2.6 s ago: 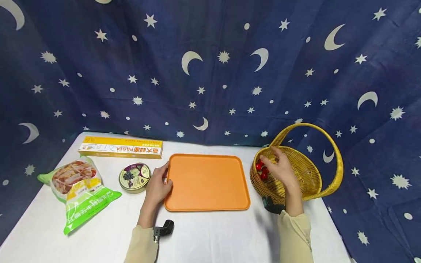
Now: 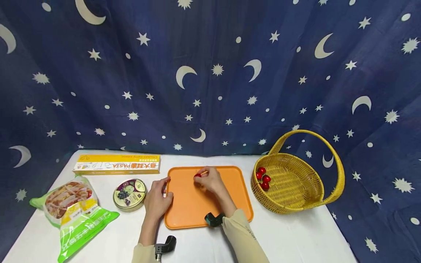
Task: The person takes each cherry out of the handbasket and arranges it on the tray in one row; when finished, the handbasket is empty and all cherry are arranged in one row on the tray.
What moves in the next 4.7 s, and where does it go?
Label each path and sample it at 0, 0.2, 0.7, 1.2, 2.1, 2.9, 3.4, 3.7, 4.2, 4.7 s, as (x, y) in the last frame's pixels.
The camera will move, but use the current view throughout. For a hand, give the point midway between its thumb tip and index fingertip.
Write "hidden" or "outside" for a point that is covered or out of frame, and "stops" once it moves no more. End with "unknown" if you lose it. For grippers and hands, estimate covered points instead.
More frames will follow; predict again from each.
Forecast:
red cherry with stem: (198, 176) (193, 177) (184, 179) (180, 179) stops
red cherry with stem: (262, 171) (262, 171) (262, 171) (262, 171) (262, 171) (262, 171) (262, 171) (262, 170) (267, 162) (253, 155)
right hand: (197, 178) (190, 179) (183, 177) (179, 180) (192, 174) (265, 163) (264, 168) (261, 169) (268, 161) (255, 152)

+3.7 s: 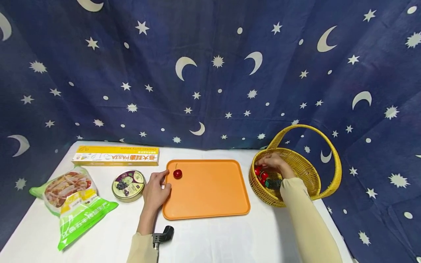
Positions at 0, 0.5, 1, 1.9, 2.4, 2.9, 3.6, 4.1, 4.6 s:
red cherry with stem: (260, 164) (265, 157) (251, 149) (188, 172) stops
right hand: (259, 164) (266, 156) (254, 147) (190, 171) (187, 173) (188, 172) (222, 157) (267, 159) (266, 175)

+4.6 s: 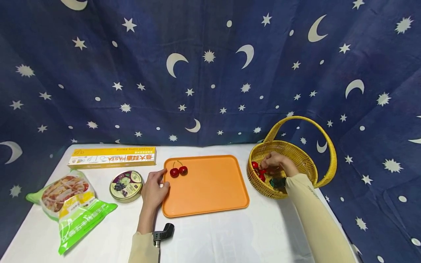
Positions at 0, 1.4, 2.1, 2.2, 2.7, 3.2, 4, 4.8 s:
red cherry with stem: (262, 170) (198, 161) (193, 168) stops
right hand: (263, 168) (200, 158) (193, 167) (193, 167) (193, 169) (195, 167) (255, 150) (257, 164)

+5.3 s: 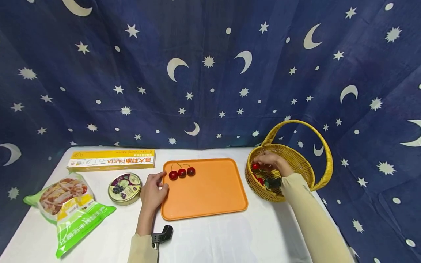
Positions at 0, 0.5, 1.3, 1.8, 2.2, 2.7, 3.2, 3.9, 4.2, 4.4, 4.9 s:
red cherry with stem: (255, 167) (242, 150) (202, 168) (200, 170) stops
red cherry with stem: (260, 180) (260, 180) (260, 180) (260, 180) (260, 180) (260, 180) (260, 180) (261, 181) (263, 181) (264, 175) (251, 153)
right hand: (257, 163) (243, 148) (203, 165) (202, 168) (201, 169) (210, 165) (253, 156) (260, 178) (263, 182) (264, 175) (251, 153)

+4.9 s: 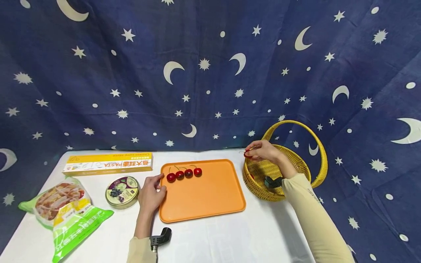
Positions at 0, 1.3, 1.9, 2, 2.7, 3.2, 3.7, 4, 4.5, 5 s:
red cherry with stem: (248, 153) (205, 170) stops
red cherry with stem: (252, 177) (252, 177) (252, 177) (252, 177) (252, 177) (252, 174) (252, 163) (245, 156) (226, 157) (218, 161)
right hand: (248, 153) (205, 172) (214, 163) (224, 158) (256, 169) (252, 174) (252, 160) (245, 154) (226, 157) (217, 162)

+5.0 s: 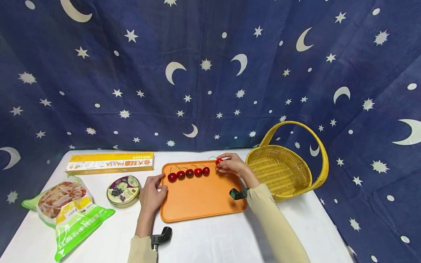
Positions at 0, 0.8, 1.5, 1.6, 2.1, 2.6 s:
red cherry with stem: (219, 161) (215, 170) stops

